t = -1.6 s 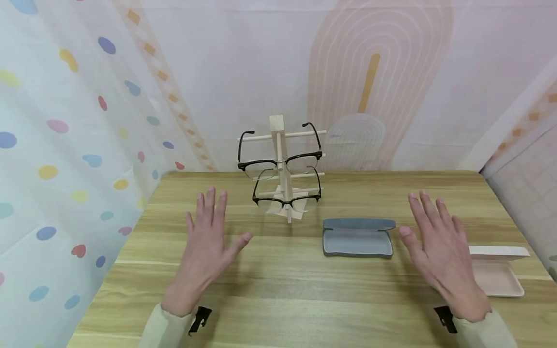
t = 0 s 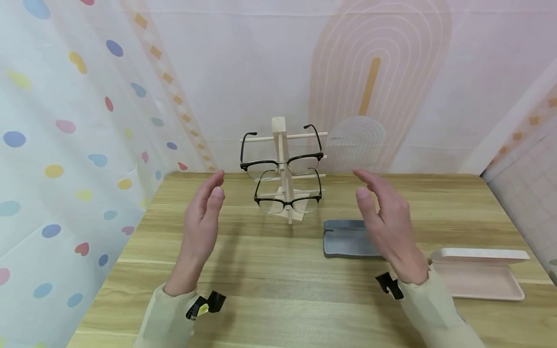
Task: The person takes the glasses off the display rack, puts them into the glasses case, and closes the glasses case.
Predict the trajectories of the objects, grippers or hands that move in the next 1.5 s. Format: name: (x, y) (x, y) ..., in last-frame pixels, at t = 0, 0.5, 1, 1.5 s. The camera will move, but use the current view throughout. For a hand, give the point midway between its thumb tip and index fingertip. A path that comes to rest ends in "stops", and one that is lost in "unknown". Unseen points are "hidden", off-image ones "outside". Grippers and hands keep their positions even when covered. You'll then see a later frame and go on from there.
left hand: (210, 180) (213, 171) (220, 162) (228, 160)
right hand: (343, 179) (325, 166) (316, 156) (310, 151)

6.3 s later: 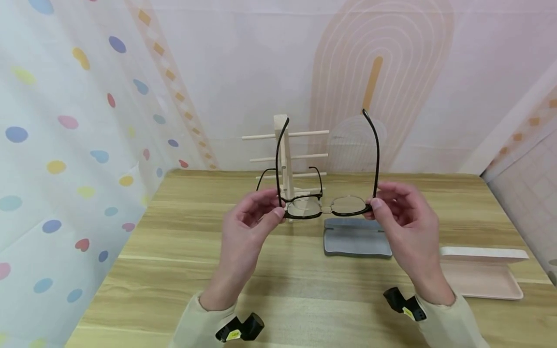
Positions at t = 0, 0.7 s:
right hand: (361, 195) (363, 207)

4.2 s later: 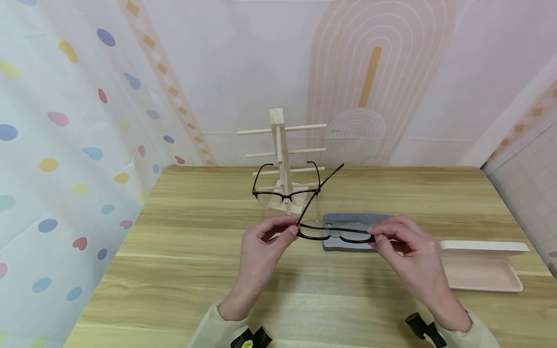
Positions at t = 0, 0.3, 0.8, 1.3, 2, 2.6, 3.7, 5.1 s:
black half-rim glasses with metal bridge: (335, 236) (335, 237) (336, 236) (336, 238) (335, 238) (336, 239) (341, 236) (347, 240)
left hand: (284, 224) (284, 226) (286, 227) (288, 229) (287, 232) (289, 236) (292, 235) (300, 236)

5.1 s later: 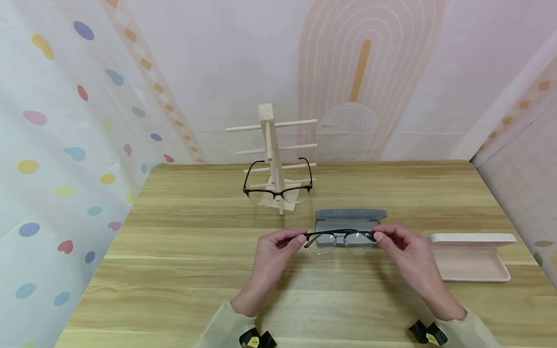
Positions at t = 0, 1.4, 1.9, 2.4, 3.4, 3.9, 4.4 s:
black half-rim glasses with metal bridge: (339, 237) (346, 236) (348, 233) (348, 230) stops
left hand: (293, 234) (302, 233) (304, 230) (305, 227) stops

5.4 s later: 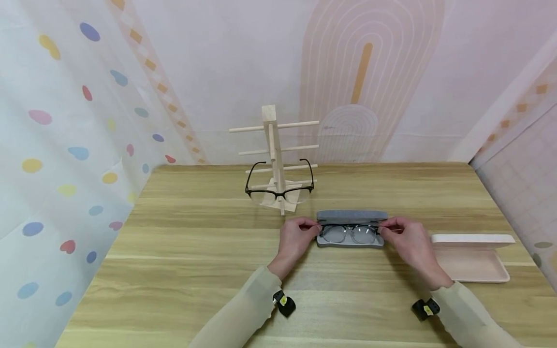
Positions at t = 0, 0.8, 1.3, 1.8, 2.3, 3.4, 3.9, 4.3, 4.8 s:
right hand: (366, 228) (370, 226) (379, 219) (373, 213) (370, 212) (364, 217) (363, 220) (363, 225) (361, 229)

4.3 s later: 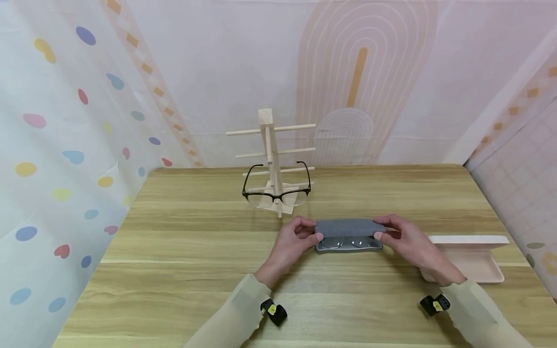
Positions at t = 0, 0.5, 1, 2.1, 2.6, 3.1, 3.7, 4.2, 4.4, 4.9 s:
left hand: (306, 230) (307, 235) (307, 235) (298, 241) (281, 238) (254, 229) (233, 218) (224, 206) (224, 203) (223, 198)
right hand: (360, 226) (358, 231) (357, 234) (355, 227) (350, 222) (339, 217) (325, 211) (313, 204) (308, 203) (302, 194)

